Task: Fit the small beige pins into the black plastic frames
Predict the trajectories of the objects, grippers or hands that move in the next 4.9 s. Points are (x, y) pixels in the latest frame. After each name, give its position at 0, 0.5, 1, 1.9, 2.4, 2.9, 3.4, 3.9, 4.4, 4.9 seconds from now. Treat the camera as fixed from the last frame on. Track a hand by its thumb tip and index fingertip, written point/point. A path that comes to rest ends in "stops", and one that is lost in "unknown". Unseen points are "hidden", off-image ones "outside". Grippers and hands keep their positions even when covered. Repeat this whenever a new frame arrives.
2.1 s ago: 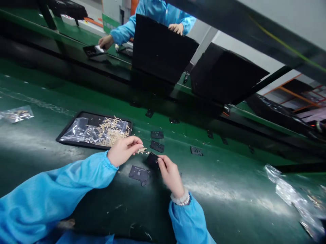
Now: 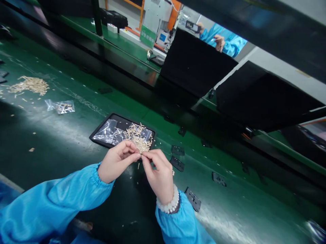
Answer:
black plastic frame: (169, 119) (169, 119) (169, 119) (180, 117) (201, 192) (160, 188) (150, 170) (150, 173) (150, 174) (153, 176)
small beige pin: (141, 155) (146, 158) (148, 153) (193, 182) (199, 190) (159, 191) (157, 188) (152, 188) stops
left hand: (140, 155)/(135, 151) (140, 159)/(140, 163) (143, 153)/(137, 154) (184, 128)/(183, 124) (178, 171)/(189, 174) (161, 179)/(156, 176) (157, 163)/(148, 160) (157, 168)/(148, 164) (157, 168)/(149, 163) (159, 170)/(151, 166)
right hand: (145, 158)/(140, 156) (150, 161)/(143, 159) (151, 152)/(149, 147) (196, 183)/(195, 192) (202, 192)/(200, 194) (161, 193)/(161, 197) (159, 190)/(156, 197) (155, 186)/(154, 197) (155, 187)/(153, 197) (153, 188)/(152, 196)

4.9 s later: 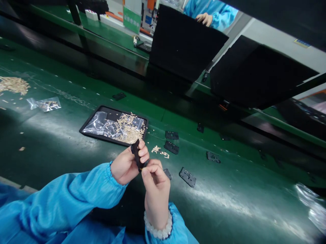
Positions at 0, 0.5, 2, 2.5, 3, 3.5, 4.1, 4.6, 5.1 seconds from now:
black plastic frame: (138, 155) (139, 154) (152, 158) (147, 164) (147, 165) (173, 136) (190, 117) (190, 117) (198, 125)
left hand: (147, 151)/(140, 148) (144, 144)/(140, 148) (149, 154)/(150, 152) (147, 160)/(146, 168) (145, 160)/(143, 168) (137, 132)/(140, 127) (159, 148)/(157, 149) (158, 148)/(156, 151) (153, 148)/(160, 145)
right hand: (144, 168)/(143, 176) (145, 169)/(143, 174) (155, 161)/(153, 162) (154, 166)/(155, 171) (150, 171)/(154, 176) (177, 128)/(177, 128) (192, 144)/(189, 143) (190, 133)/(189, 133) (201, 122)/(203, 122)

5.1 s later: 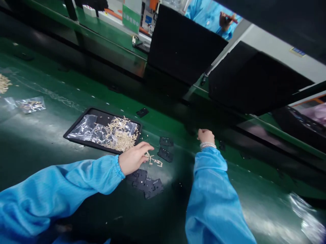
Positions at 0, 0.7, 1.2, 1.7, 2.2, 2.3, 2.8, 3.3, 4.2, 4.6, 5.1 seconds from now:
black plastic frame: (153, 188) (153, 188) (153, 188) (153, 188) (153, 188) (153, 188) (153, 188) (153, 188) (142, 179) (141, 186) (125, 166)
black plastic frame: (194, 131) (186, 136) stops
small beige pin: (149, 155) (148, 160) (139, 164) (120, 149) (118, 149) (119, 151) (122, 151) (130, 156) (152, 185) (153, 183) (129, 183)
left hand: (145, 156)/(153, 152) (147, 163)/(146, 158) (134, 164)/(138, 166) (120, 151)/(119, 154) (118, 149)/(119, 151) (118, 151)/(120, 153) (116, 150)/(120, 154) (125, 155)/(126, 160) (141, 171)/(145, 164) (136, 182)/(141, 180) (134, 167)/(129, 164)
right hand: (197, 128)/(200, 128) (151, 163)/(149, 169) (143, 168)/(138, 164) (135, 142)/(134, 144) (121, 152)/(117, 152) (122, 153)/(117, 152) (131, 147)/(127, 149) (132, 156)/(131, 157) (155, 189)/(154, 194) (154, 184)/(153, 189) (131, 184)/(131, 195)

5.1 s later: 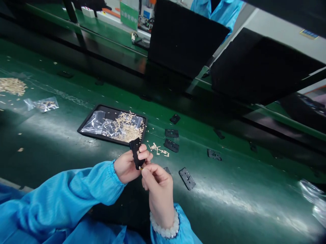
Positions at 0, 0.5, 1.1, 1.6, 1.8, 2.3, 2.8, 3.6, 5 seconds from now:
black plastic frame: (137, 152) (138, 156) (140, 154) (140, 159) (143, 160) (147, 159) (146, 167) (148, 168) (195, 118)
left hand: (145, 153)/(139, 151) (148, 155)/(141, 154) (142, 149)/(141, 153) (140, 156)/(139, 155) (141, 156)/(140, 155) (150, 150)/(150, 150) (145, 155)/(146, 162) (145, 162)/(144, 171) (161, 144)/(159, 146)
right hand: (143, 168)/(143, 178) (142, 169)/(141, 175) (146, 170)/(143, 176) (150, 173)/(146, 175) (146, 176)/(141, 174) (153, 168)/(146, 166) (151, 167)/(151, 168) (146, 178)/(152, 181) (192, 151)/(188, 152)

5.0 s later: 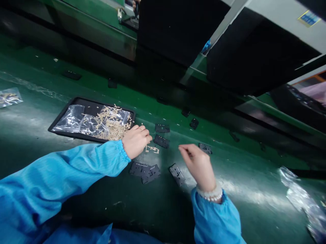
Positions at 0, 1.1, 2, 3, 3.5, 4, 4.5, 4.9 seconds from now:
black plastic frame: (186, 112) hidden (196, 120) (196, 120) (196, 120) (196, 120) (196, 120) hidden
black plastic frame: (162, 100) (162, 100) (162, 100) (162, 100) (162, 100) (162, 100) (162, 100) (174, 106)
small beige pin: hidden (154, 150) (137, 163) (115, 145) (107, 130) (110, 137) (109, 135) (105, 130)
left hand: (149, 141)/(148, 142) (155, 148)/(153, 148) (135, 161)/(136, 168) (110, 147)/(115, 149) (107, 132)/(106, 136) (109, 139)/(112, 140) (107, 136)/(110, 139) (104, 132)/(105, 134)

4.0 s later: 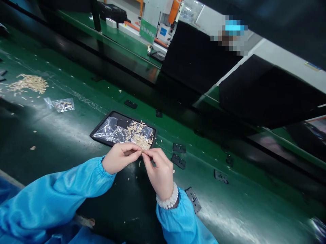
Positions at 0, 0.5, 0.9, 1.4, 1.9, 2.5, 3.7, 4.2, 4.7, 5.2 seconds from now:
black plastic frame: (199, 133) (199, 133) (202, 136) (204, 138) (152, 161) (144, 165) (145, 167) (144, 168) (144, 170) (144, 173)
small beige pin: (142, 151) (140, 148) (136, 143) (153, 153) (156, 172) (151, 181) (142, 183) (145, 182) (147, 183) (148, 184)
left hand: (141, 152)/(142, 154) (139, 150)/(140, 152) (137, 145)/(135, 147) (152, 151)/(150, 155) (154, 167)/(153, 171) (148, 164)/(150, 150) (149, 165)/(148, 155) (146, 161)/(142, 155) (141, 163)/(138, 158) (140, 165)/(137, 159)
right hand: (146, 154)/(142, 154) (155, 144)/(152, 146) (191, 133)/(189, 130) (198, 138)/(200, 136) (164, 175)/(161, 175) (155, 178)/(154, 189) (145, 181)/(146, 192) (149, 183)/(146, 190) (154, 184)/(149, 192) (154, 181)/(149, 189)

